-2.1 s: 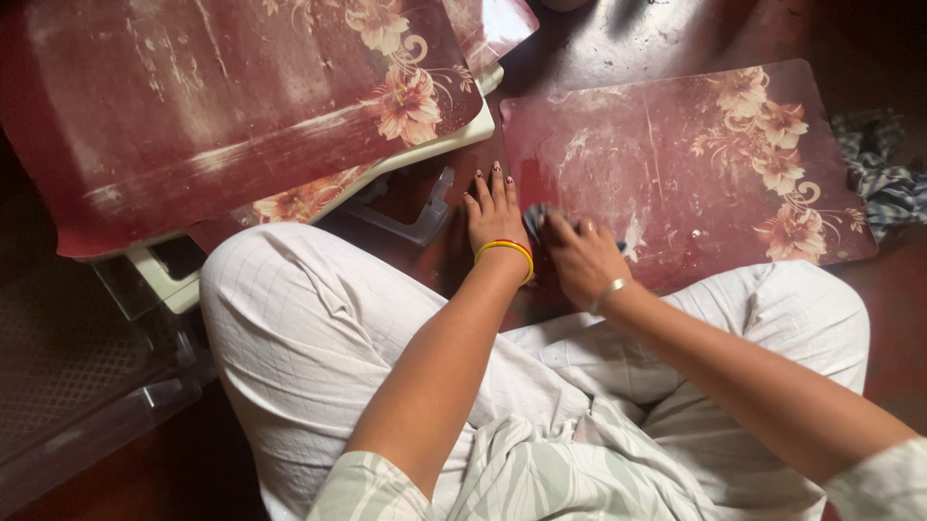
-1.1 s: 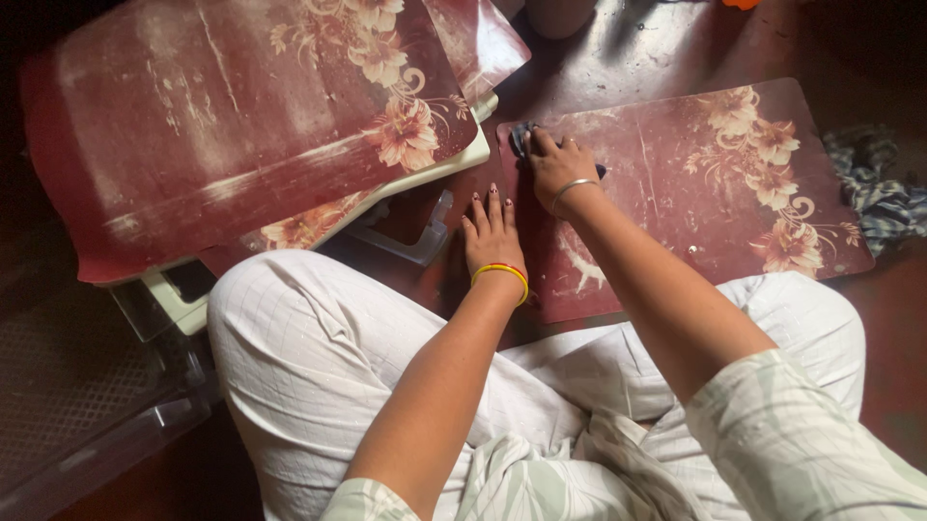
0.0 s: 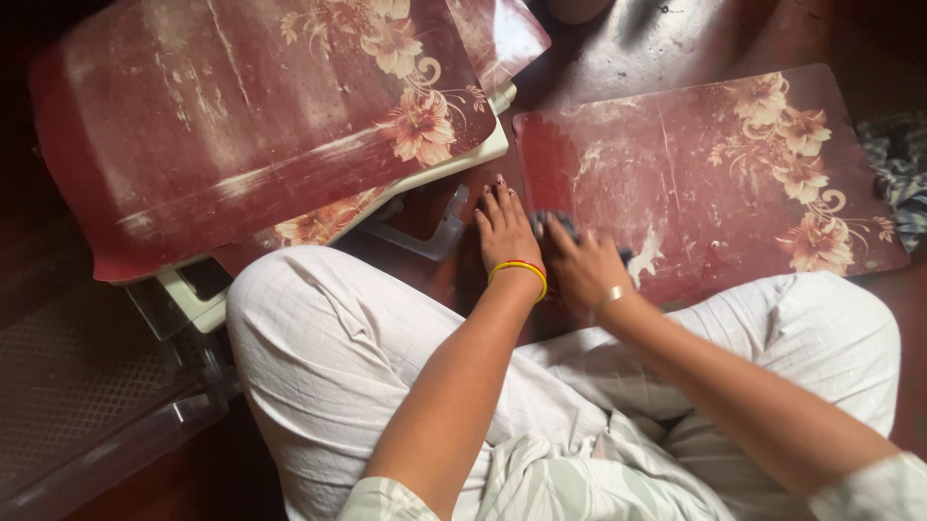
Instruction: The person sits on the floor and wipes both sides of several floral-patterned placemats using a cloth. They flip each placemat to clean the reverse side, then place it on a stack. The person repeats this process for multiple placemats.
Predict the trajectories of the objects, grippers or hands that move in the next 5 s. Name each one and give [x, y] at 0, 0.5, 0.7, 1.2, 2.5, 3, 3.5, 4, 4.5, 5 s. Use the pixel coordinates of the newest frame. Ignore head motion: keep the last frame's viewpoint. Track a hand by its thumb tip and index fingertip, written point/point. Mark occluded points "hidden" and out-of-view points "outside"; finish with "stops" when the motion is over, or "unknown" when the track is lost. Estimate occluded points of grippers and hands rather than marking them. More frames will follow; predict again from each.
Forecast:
maroon floral placemat with white back: [707, 188] [709, 189] [711, 190] [694, 200] [677, 207] [690, 183] [700, 188] [706, 190] [708, 198] [690, 182]
small dark blue wiping cloth: [565, 232] [538, 147] [531, 135] [676, 119] [682, 185] [586, 247] [757, 231] [598, 249] [587, 244] [759, 185]
left hand: [525, 232]/[507, 184] [528, 241]/[519, 199] [541, 300]/[524, 201] [541, 307]/[523, 188] [543, 252]/[530, 189] [551, 231]/[531, 179] [555, 294]/[534, 171] [552, 291]/[530, 171] unknown
right hand: [569, 282]/[551, 240] [527, 176]/[515, 135] [527, 171]/[514, 125] [650, 135]/[663, 100] [667, 222]/[680, 175] [554, 270]/[557, 233] [713, 236]/[748, 213] [589, 279]/[595, 267] [563, 265]/[563, 243] [730, 206]/[749, 170]

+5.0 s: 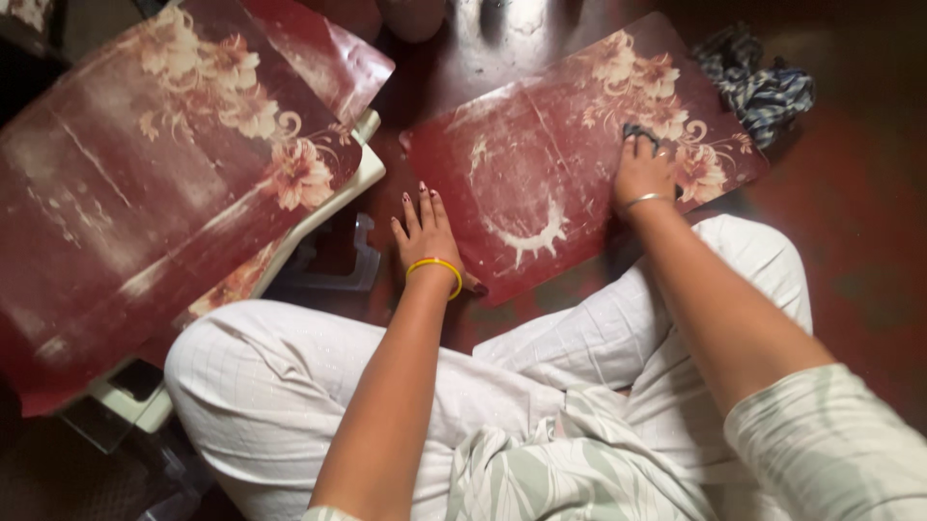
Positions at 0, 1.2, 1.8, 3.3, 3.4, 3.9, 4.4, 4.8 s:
maroon floral placemat with white back: [577, 159] [523, 202] [535, 205] [528, 201] [528, 198] [516, 206] stops
small dark blue wiping cloth: [645, 142] [541, 160] [511, 159] [496, 120] [479, 127] [624, 114] [617, 136] [572, 209]
left hand: [483, 294]/[429, 187] [480, 225]/[472, 172] [487, 240]/[474, 180] [480, 218]/[468, 186] [484, 219]/[460, 194] [478, 214]/[469, 179] [482, 237]/[467, 178] [488, 253]/[471, 183]
right hand: [628, 168]/[633, 132] [534, 188]/[523, 154] [507, 189]/[488, 158] [487, 150]/[480, 139] [466, 160]/[455, 125] [604, 124]/[610, 93] [597, 161]/[603, 130] [550, 228]/[556, 197]

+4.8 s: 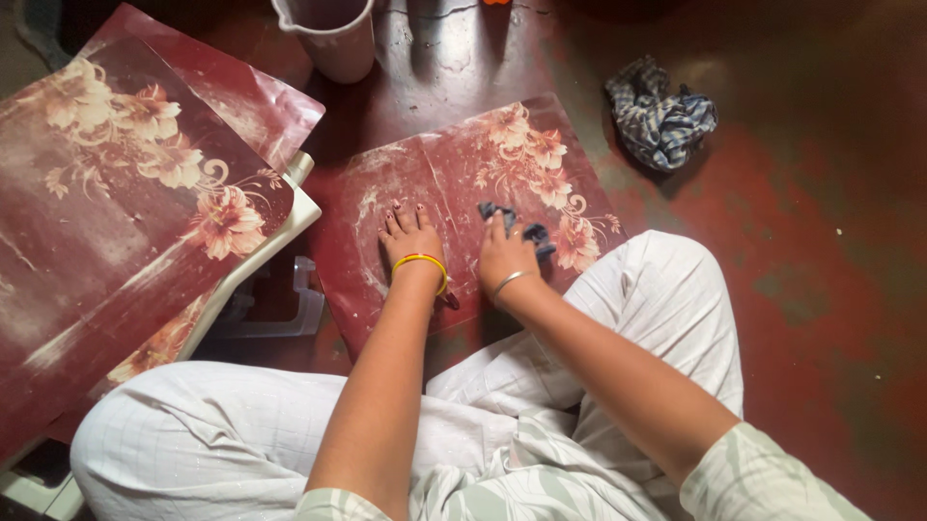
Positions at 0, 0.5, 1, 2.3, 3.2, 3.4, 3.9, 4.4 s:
maroon floral placemat with white back: [463, 229] [462, 228] [456, 224] [477, 227] [479, 202] stops
small dark blue wiping cloth: [517, 229] [581, 225] [598, 217] [492, 261] [624, 176] [644, 180] [648, 189] [619, 189]
left hand: [438, 278]/[415, 210] [435, 242]/[416, 197] [429, 249]/[413, 206] [430, 253]/[404, 201] [460, 296]/[413, 234] [489, 312]/[472, 266] [480, 291]/[476, 277] [487, 293]/[478, 274]
right hand: [497, 248]/[501, 217] [547, 249]/[557, 230] [555, 256]/[567, 229] [464, 279]/[467, 251] [588, 198]/[623, 176] [594, 197]/[643, 180] [589, 191]/[654, 179] [609, 165]/[633, 166]

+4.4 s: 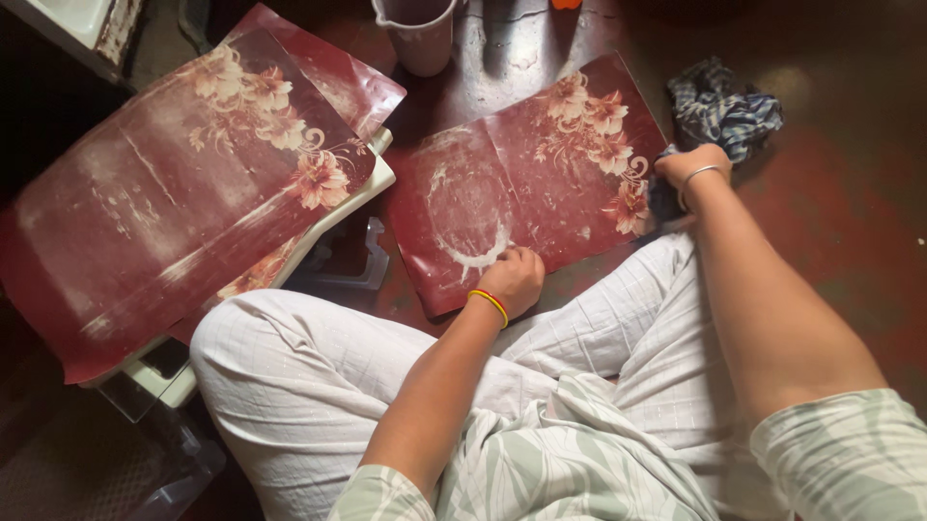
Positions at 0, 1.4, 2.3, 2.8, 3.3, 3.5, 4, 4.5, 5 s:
maroon floral placemat with white back: [529, 184] [606, 47] [545, 181] [536, 154] [533, 171] [533, 174] [539, 171] [545, 165] [545, 165]
small dark blue wiping cloth: [668, 185] [702, 158] [628, 196] [516, 226] [524, 269] [587, 263] [490, 265] [488, 224] [605, 144]
left hand: [531, 272]/[524, 254] [569, 14]/outside [484, 217]/[454, 180] [476, 301]/[456, 211] [467, 305]/[454, 213] [470, 308]/[455, 213] [473, 304]/[452, 212] [472, 296]/[446, 204] [485, 272]/[448, 178]
right hand: [658, 161]/[683, 164] [724, 135]/[727, 131] [626, 186]/[631, 162] [531, 244]/[515, 214] [545, 272]/[526, 267] [598, 254]/[586, 259] [512, 269]/[489, 262] [503, 245]/[491, 218] [598, 154]/[605, 148]

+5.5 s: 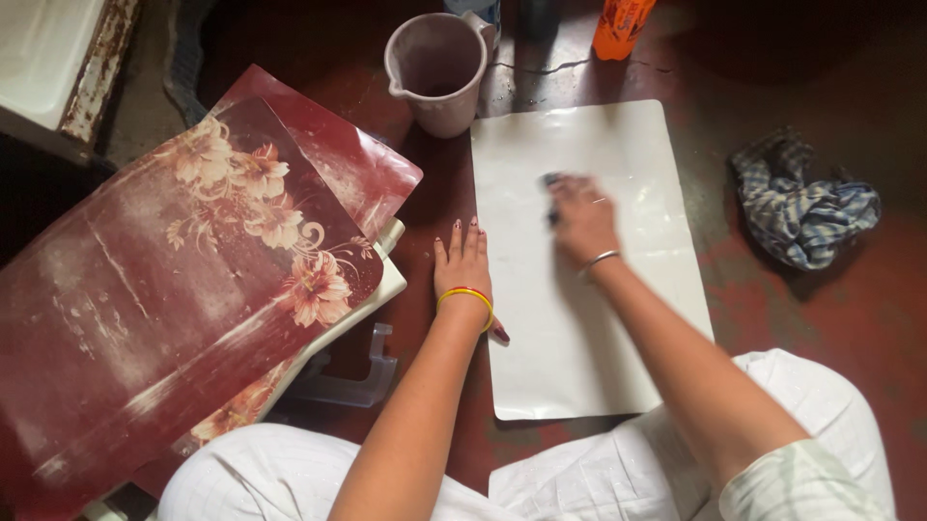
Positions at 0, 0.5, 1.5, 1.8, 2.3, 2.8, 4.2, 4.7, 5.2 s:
small dark blue wiping cloth: [562, 195] [516, 203] [682, 205] [537, 239] [651, 156] [532, 138] [567, 240] [542, 327] [506, 205]
left hand: [493, 346]/[479, 229] [491, 335]/[481, 231] [489, 321]/[482, 235] [488, 278]/[477, 230] [485, 276]/[476, 227] [485, 282]/[474, 226] [508, 344]/[464, 237] [505, 366]/[458, 268] [507, 387]/[471, 275]
right hand: [563, 217]/[555, 189] [499, 226]/[484, 194] [657, 209]/[677, 181] [516, 255]/[505, 226] [620, 158]/[636, 129] [523, 154]/[522, 129] [545, 258]/[538, 221] [546, 357]/[503, 325] [507, 231]/[472, 196]

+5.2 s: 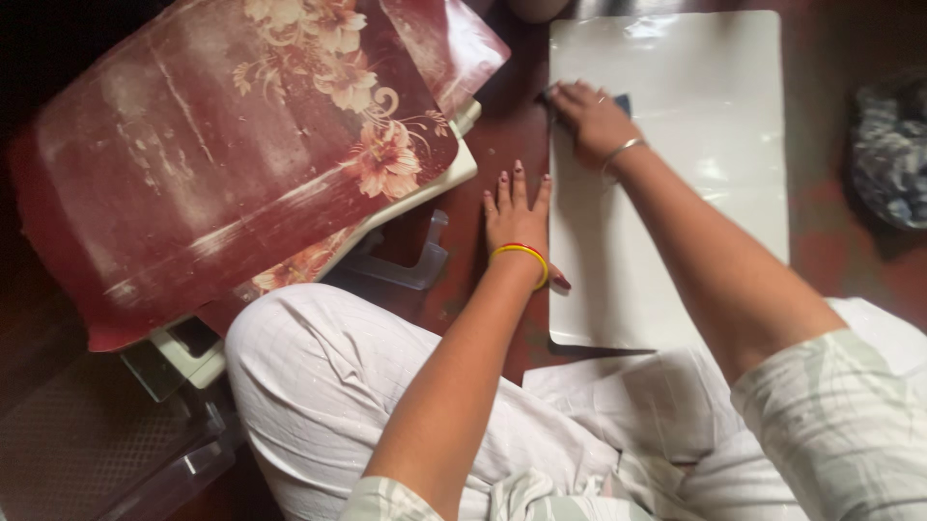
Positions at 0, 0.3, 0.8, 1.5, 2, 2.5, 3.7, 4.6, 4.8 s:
maroon floral placemat with white back: [668, 177] [673, 168] [682, 182] [675, 172] [676, 178] [678, 177] [682, 176] [712, 197] [718, 209]
small dark blue wiping cloth: [591, 106] [601, 73] [642, 246] [595, 258] [679, 267] [716, 266] [637, 197] outside outside
left hand: [559, 287]/[545, 170] [560, 288]/[547, 172] [572, 291]/[550, 168] [576, 320]/[563, 211] [574, 320]/[563, 214] [588, 328]/[566, 211] [583, 329]/[562, 212] [585, 316]/[564, 207] [579, 269]/[567, 199]
right hand: [584, 135]/[555, 90] [579, 102]/[565, 57] [648, 280]/[617, 230] [586, 290]/[591, 265] [640, 279]/[658, 254] [735, 267]/[738, 254] [657, 218]/[653, 191] [869, 266]/[898, 247] [910, 229]/outside

